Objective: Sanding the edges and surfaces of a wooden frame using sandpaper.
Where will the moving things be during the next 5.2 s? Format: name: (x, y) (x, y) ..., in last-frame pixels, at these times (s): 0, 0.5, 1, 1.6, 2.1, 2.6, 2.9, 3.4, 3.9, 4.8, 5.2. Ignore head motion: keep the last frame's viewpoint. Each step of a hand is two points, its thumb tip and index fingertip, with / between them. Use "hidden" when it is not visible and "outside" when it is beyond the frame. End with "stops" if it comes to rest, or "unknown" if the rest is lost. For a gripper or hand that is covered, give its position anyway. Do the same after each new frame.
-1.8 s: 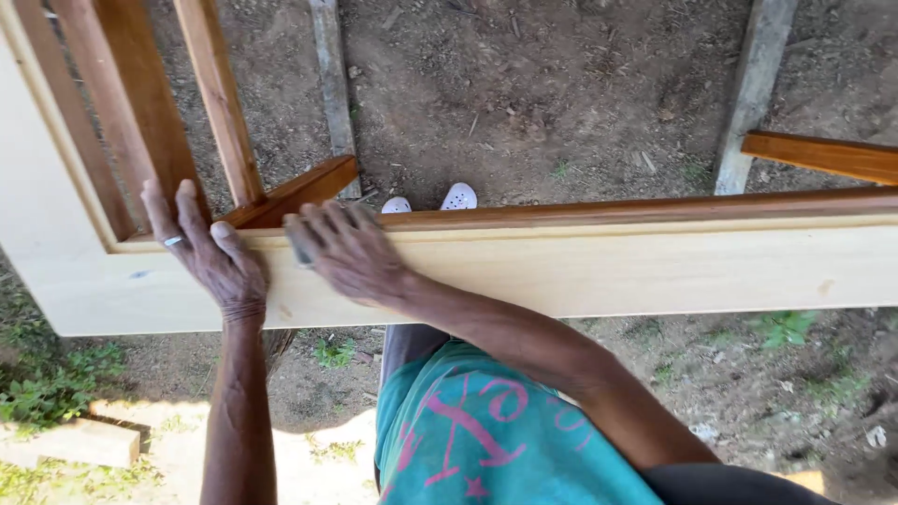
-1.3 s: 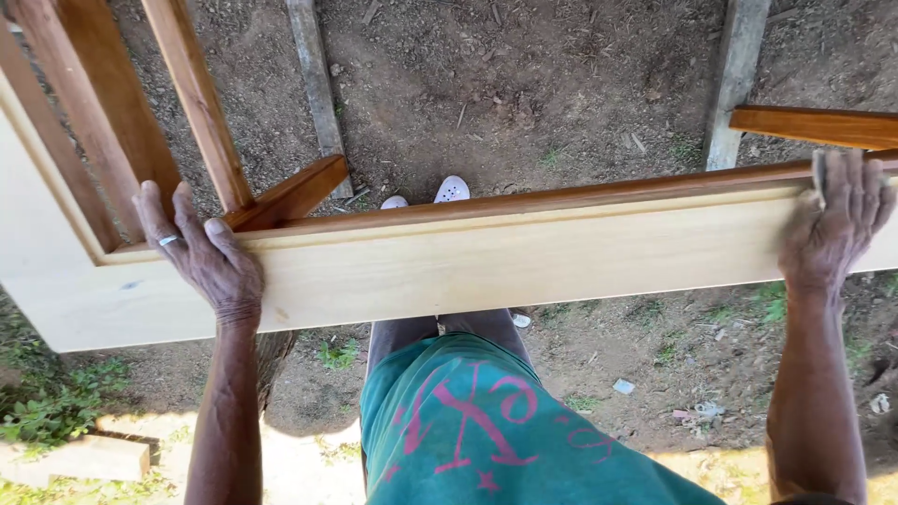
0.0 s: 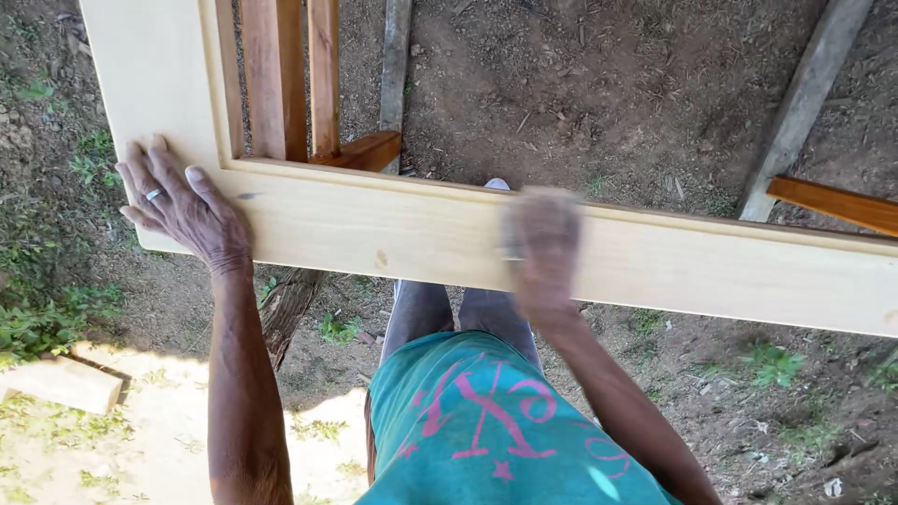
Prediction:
folded gray sandpaper: (539, 229) (692, 249) (599, 250) (403, 190) (590, 221) (339, 200) (613, 230) (359, 223) (640, 245) (615, 244) (375, 208)
left hand: (189, 169)/(155, 139) (193, 168)/(154, 138) (455, 238)/(440, 182) (436, 202)/(433, 148) (627, 251)/(634, 196) (381, 189)/(359, 140) (644, 261)/(660, 208) (396, 222)/(370, 176) (665, 279)/(690, 228) (643, 280)/(660, 228) (422, 216)/(395, 163)
right hand: (515, 246)/(515, 207) (639, 253)/(666, 219) (801, 240)/(861, 215) (836, 222)/(839, 212) (835, 230)/(825, 222) (835, 225)/(822, 217) (840, 225)/(823, 220) (840, 220)/(824, 218) (842, 216)/(825, 213) (843, 223)/(819, 217) (837, 222)/(818, 216)

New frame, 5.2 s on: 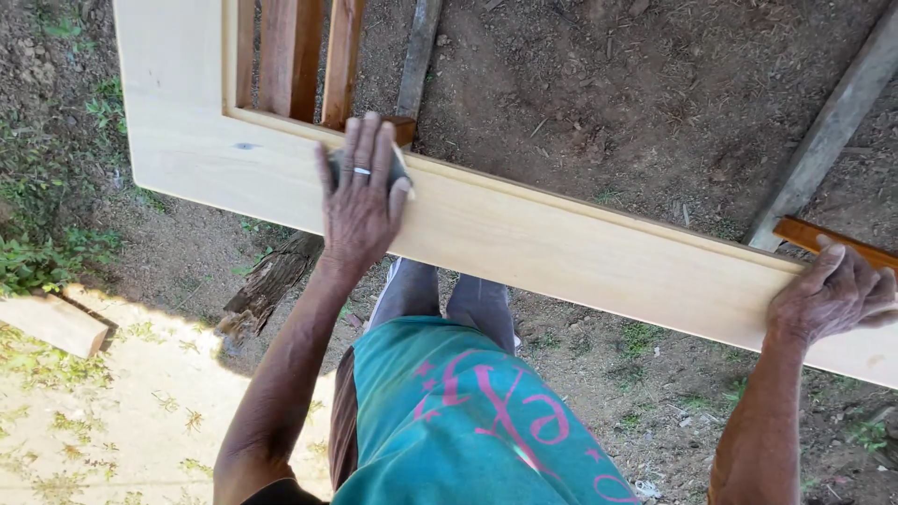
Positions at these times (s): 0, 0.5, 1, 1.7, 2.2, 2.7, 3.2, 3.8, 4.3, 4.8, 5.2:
folded gray sandpaper: (368, 171) (689, 257) (651, 267) (575, 272) (859, 350) (876, 340) (597, 248) (897, 357) (667, 261) (875, 311) (885, 302)
left hand: (414, 186)/(393, 128) (698, 302)/(739, 257) (400, 127)/(384, 65) (354, 131)/(332, 87) (367, 132)/(335, 94) (361, 120)/(334, 88) (357, 123)/(335, 94) (367, 124)/(340, 99) (352, 127)/(332, 102) (361, 126)/(342, 98) (363, 126)/(346, 96)
right hand: (834, 255)/(816, 249) (834, 250)/(817, 248) (594, 223)/(636, 179) (541, 252)/(571, 207) outside (893, 325)/outside (559, 251)/(602, 215) outside (632, 255)/(672, 235) (849, 307)/(888, 283) (877, 293)/(854, 276)

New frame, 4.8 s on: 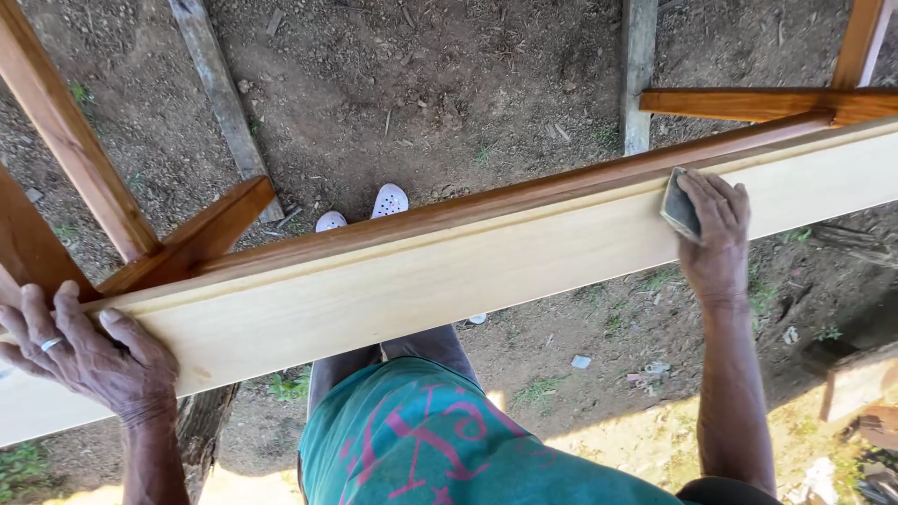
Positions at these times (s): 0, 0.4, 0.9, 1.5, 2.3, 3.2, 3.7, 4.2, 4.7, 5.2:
folded gray sandpaper: (690, 206) (687, 203) (430, 268) (532, 237) (551, 218) (446, 260) (241, 300) (445, 254) (181, 314) outside
left hand: (104, 307)/(73, 283) (101, 311)/(71, 284) (97, 310)/(74, 285) (104, 310)/(71, 284) (103, 304)/(61, 282) (92, 312)/(46, 284) (61, 344)/outside (68, 395)/(5, 368) (318, 464)/(312, 457) (176, 504)/(178, 489)
right hand: (669, 213)/(690, 175) (679, 195)/(653, 191) (442, 270)/(407, 252) (538, 237)/(511, 222) (547, 218)/(533, 204) (449, 258)/(416, 242) (276, 305)/(219, 287) (449, 258)/(414, 243) (209, 307)/(153, 312) outside

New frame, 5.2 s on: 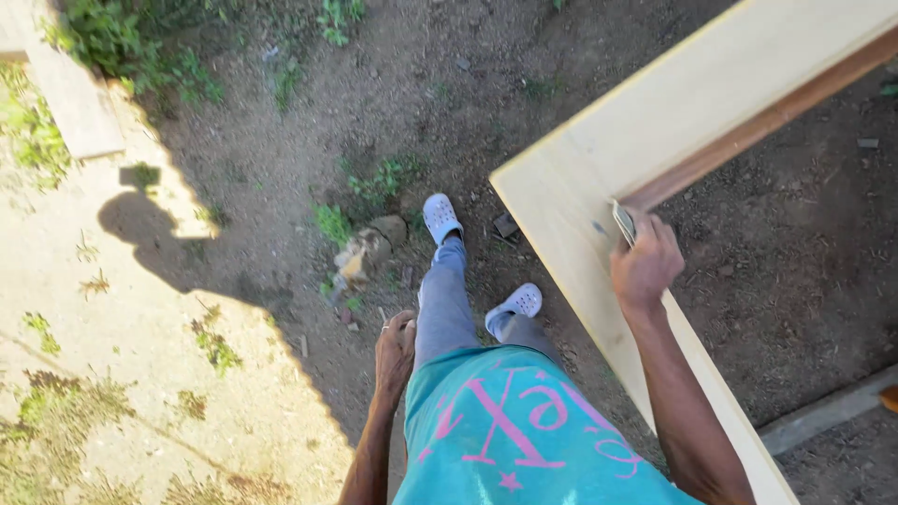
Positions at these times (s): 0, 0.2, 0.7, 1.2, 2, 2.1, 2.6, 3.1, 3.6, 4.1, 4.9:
folded gray sandpaper: (624, 223) (622, 223) (624, 215) (585, 155) (542, 90) (541, 81) outside outside outside outside outside
left hand: (409, 321)/(409, 311) (352, 269)/(353, 262) (299, 288)/(303, 292) (290, 265)/(290, 260) outside outside outside outside outside outside outside

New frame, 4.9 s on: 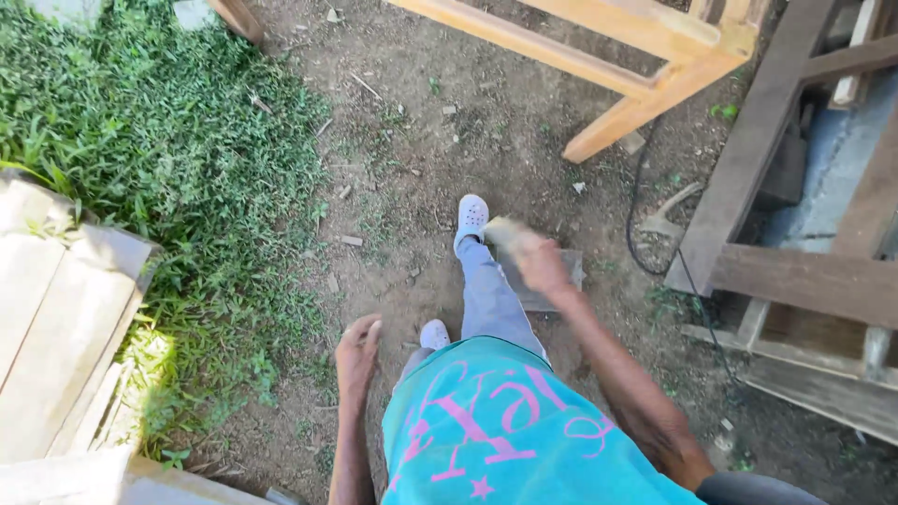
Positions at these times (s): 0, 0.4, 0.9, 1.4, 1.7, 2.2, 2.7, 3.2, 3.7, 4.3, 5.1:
folded gray sandpaper: (508, 236) (714, 10) outside outside outside outside outside outside outside (691, 3) outside
left hand: (378, 323)/(377, 317) (395, 318)/(393, 327) (418, 237)/(420, 242) (385, 165)/(386, 172) (356, 125)/(358, 135) outside outside outside outside outside outside
right hand: (513, 250)/(507, 237) (695, 41)/outside outside (620, 14)/outside outside outside outside outside outside (672, 19)/outside outside

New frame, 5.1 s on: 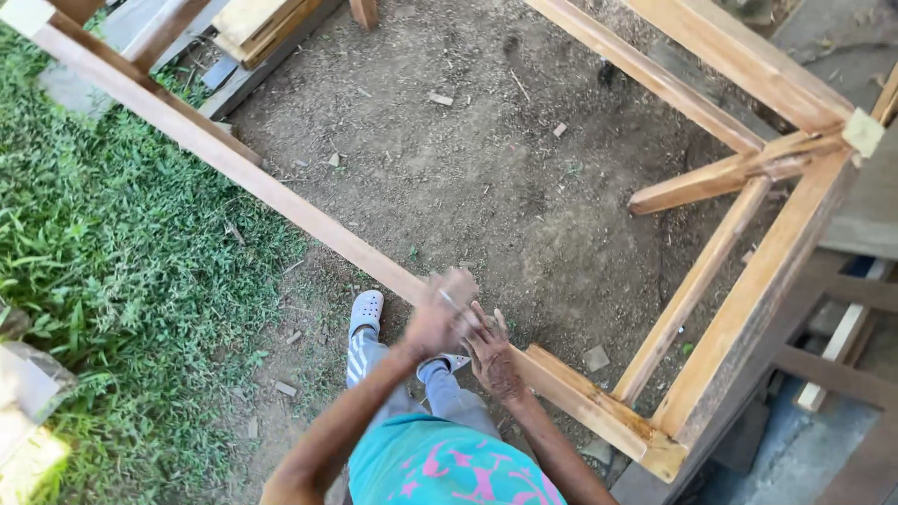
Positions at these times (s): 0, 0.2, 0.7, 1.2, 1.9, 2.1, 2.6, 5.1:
folded gray sandpaper: (449, 304) (470, 330) (413, 284) (411, 278) (388, 269) (346, 242) (395, 279) (248, 176)
left hand: (467, 308)/(467, 284) (513, 349)/(508, 307) (449, 302)/(445, 277) (446, 268)/(425, 241) (423, 254)/(409, 230) (376, 214)/(345, 197) (418, 244)/(368, 235) (279, 150)/(245, 122)
right hand: (461, 345)/(458, 320) (480, 351)/(489, 313) (575, 366)/(569, 375) (577, 365)/(574, 373) stops

